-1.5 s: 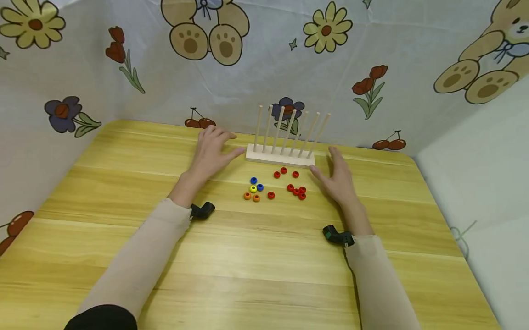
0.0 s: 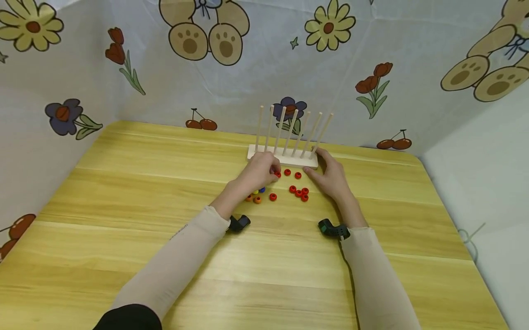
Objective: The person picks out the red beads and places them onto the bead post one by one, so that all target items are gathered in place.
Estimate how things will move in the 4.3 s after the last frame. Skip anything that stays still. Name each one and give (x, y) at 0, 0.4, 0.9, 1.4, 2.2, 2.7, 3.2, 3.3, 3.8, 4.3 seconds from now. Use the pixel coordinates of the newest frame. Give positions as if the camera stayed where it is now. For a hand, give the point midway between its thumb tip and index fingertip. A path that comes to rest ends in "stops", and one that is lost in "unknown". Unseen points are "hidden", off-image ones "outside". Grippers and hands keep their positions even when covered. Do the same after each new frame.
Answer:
red bead: (278, 174) (276, 154) (267, 108) (262, 104) (257, 151) stops
left hand: (283, 176) (282, 156) (273, 108) (268, 104) (263, 108) (273, 125) (290, 155) (292, 161) (295, 178) (295, 175)

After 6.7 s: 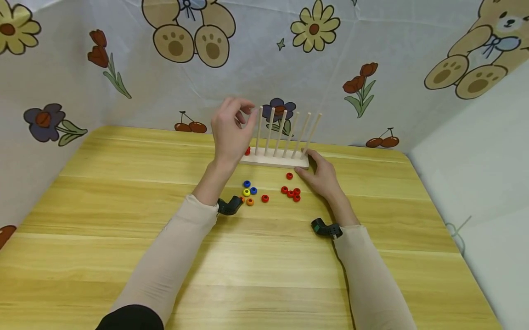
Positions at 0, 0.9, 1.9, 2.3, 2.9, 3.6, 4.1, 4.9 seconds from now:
red bead: (289, 176) (289, 176) (288, 179) (287, 179) (285, 176) (283, 151) (258, 102) (251, 106)
left hand: (259, 108) (281, 156) (293, 178) (293, 182) (290, 178) (290, 153) (267, 103) (258, 105)

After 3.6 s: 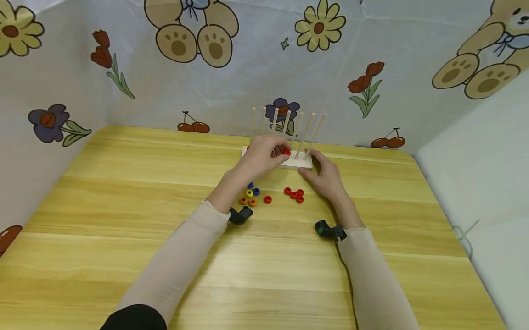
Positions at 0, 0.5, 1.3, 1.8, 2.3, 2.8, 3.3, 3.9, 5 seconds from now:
red bead: (286, 152) (261, 102) (254, 106) (250, 147) stops
red bead: (268, 200) (268, 200) (268, 200) (268, 200) (268, 200) (268, 200) (268, 200) (272, 200) (273, 137)
left hand: (294, 154) (270, 103) (261, 105) (255, 102) (256, 120) (271, 155) (273, 195) (275, 203) (280, 138)

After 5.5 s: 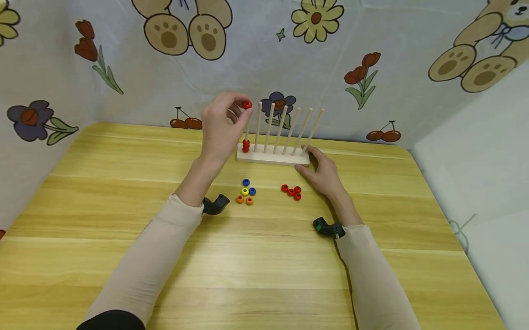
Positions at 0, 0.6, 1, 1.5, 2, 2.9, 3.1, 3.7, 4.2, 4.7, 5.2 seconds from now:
red bead: (247, 105) (250, 102) (247, 138) stops
red bead: (284, 188) (284, 188) (284, 188) (284, 188) (284, 188) (286, 186) (287, 178) (283, 137) (252, 94) (251, 100) (248, 107)
left hand: (254, 104) (257, 102) (253, 100) (275, 130) (286, 174) (292, 188) (293, 181) (291, 138) (259, 94) (258, 100) (254, 98)

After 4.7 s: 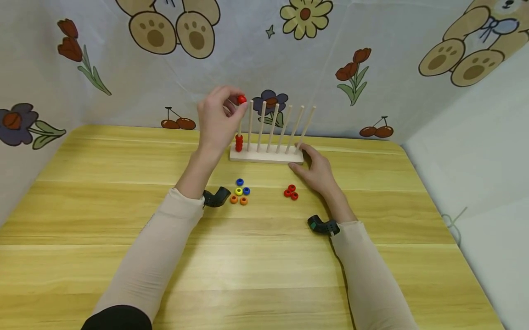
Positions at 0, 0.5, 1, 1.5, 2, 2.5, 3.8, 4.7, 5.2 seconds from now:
red bead: (242, 99) (239, 106) (239, 120) (239, 133) stops
red bead: (287, 193) (287, 193) (287, 193) (287, 193) (287, 193) (285, 188) (270, 124) (239, 98) (239, 112)
left hand: (249, 99) (244, 96) (260, 108) (286, 152) (298, 192) (293, 191) (278, 126) (247, 97) (247, 95)

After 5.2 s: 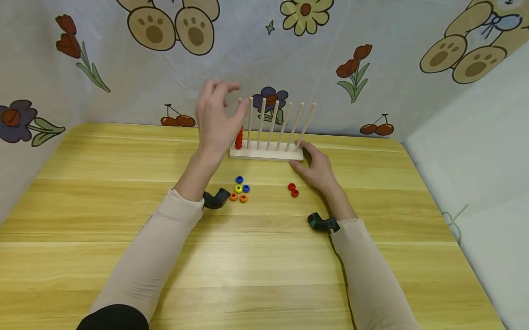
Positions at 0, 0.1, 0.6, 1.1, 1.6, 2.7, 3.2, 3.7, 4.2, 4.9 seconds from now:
red bead: (239, 109) (239, 112) (239, 126) (239, 126) (239, 126) (239, 126) (239, 126) (239, 126) (239, 126) hidden
red bead: (292, 187) (292, 187) (292, 187) (292, 187) (293, 189) (288, 156) (257, 106) (237, 96) (240, 100) hidden
left hand: (247, 92) (250, 93) (288, 148) (295, 180) (299, 195) (295, 159) (266, 107) (246, 95) (247, 98) (266, 106)

